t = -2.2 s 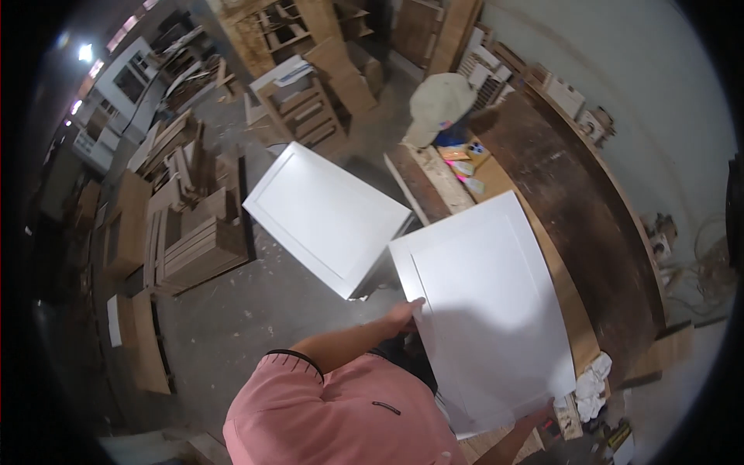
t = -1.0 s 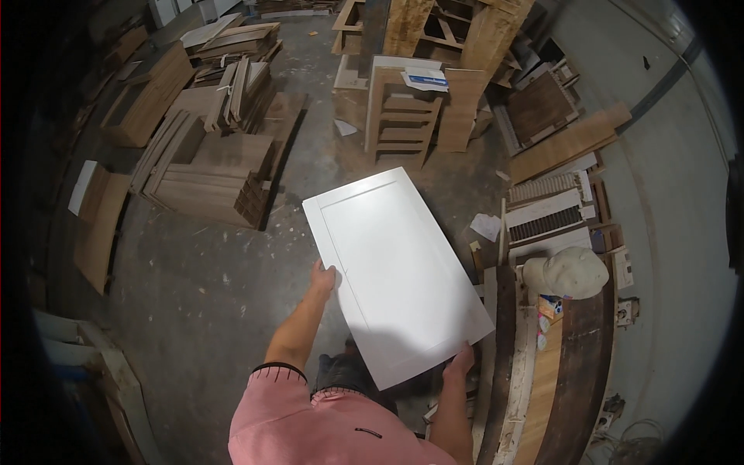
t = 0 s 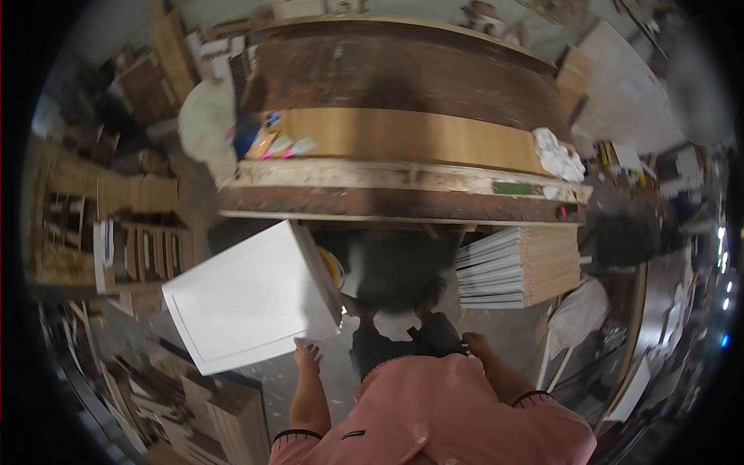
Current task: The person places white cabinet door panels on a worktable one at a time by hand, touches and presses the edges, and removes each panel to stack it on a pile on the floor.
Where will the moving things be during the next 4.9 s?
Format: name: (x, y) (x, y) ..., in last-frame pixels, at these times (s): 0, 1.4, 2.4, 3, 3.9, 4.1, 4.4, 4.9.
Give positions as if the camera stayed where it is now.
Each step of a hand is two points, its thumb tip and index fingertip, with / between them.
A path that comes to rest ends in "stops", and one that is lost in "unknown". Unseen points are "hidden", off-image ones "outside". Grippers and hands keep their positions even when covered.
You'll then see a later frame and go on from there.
white cabinet door panel: (546, 265) (585, 291) (447, 105) (418, 90) stops
left hand: (296, 336)/(305, 341) (556, 317)/(560, 293) (289, 81)/(319, 79) (330, 87)/(323, 89) (352, 73)/(337, 66) stops
right hand: (463, 333)/(461, 334) (602, 305)/(596, 293) (567, 176)/(566, 173) (509, 103)/(510, 99) (502, 95)/(513, 88) stops

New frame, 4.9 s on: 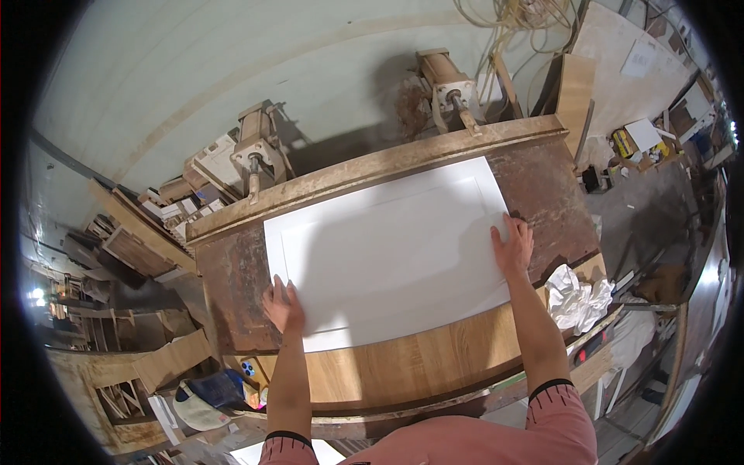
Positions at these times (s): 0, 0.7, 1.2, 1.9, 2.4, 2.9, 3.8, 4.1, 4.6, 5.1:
white cabinet door panel: (387, 256) (387, 257) (389, 255) (393, 257) (371, 250) (391, 400) (418, 424) (420, 420) (391, 449) outside
left hand: (291, 285)/(277, 275) (290, 285)/(277, 276) (292, 285)/(278, 275) (291, 279)/(276, 271) (248, 283)/(257, 279) (247, 408)/(271, 394) (326, 445)/(325, 437) (366, 450)/(375, 443) outside outside
right hand: (495, 230)/(507, 214) (496, 229)/(508, 214) (497, 230)/(509, 214) (505, 223)/(516, 210) (535, 205)/(528, 200) (612, 304)/(585, 296) (560, 372)/(544, 367) (557, 358)/(536, 357) (488, 387)/(484, 374) (328, 444)/(328, 435)

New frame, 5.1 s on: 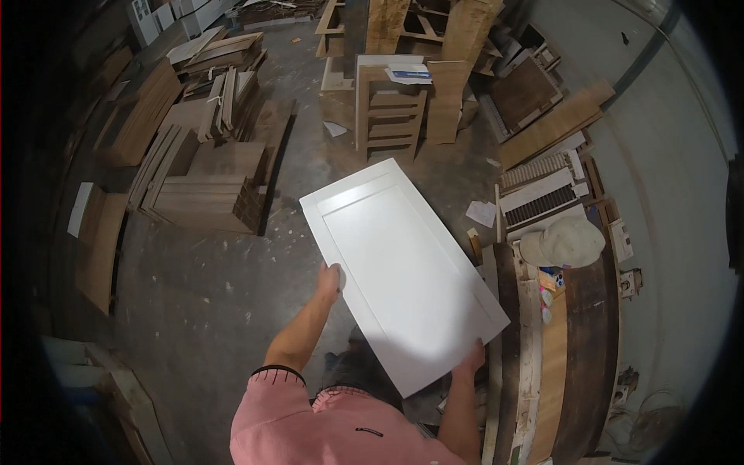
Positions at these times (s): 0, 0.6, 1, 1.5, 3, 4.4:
white cabinet door panel: (402, 274) (389, 257) stops
left hand: (338, 265)/(337, 258) (361, 293)/(355, 295) (359, 288)/(345, 292) (390, 390)/(384, 381) (453, 342)/(467, 334) (427, 369)/(425, 365)
right hand: (481, 336)/(475, 330) (437, 387)/(436, 385) (398, 440)/(396, 438) outside (423, 451)/(419, 450) (431, 441)/(427, 440)

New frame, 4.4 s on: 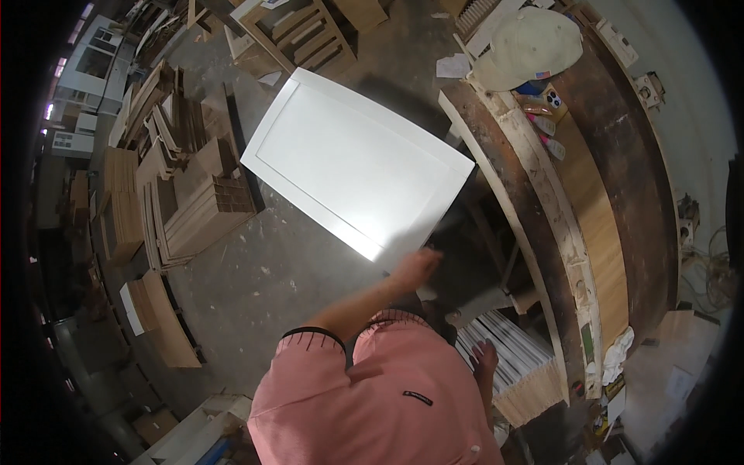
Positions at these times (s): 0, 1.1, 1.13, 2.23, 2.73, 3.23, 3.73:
left hand: (437, 265)/(436, 260) (456, 191)/(455, 171) (456, 190)/(455, 171) (455, 188)/(457, 173) (456, 190)/(458, 176) (458, 194)/(459, 185) (441, 220)/(441, 216)
right hand: (488, 341)/(487, 338) (477, 359)/(475, 356) (477, 359)/(475, 356) (478, 356)/(476, 353) (478, 354)/(477, 352) (479, 351)/(476, 349) (481, 331)/(480, 327)

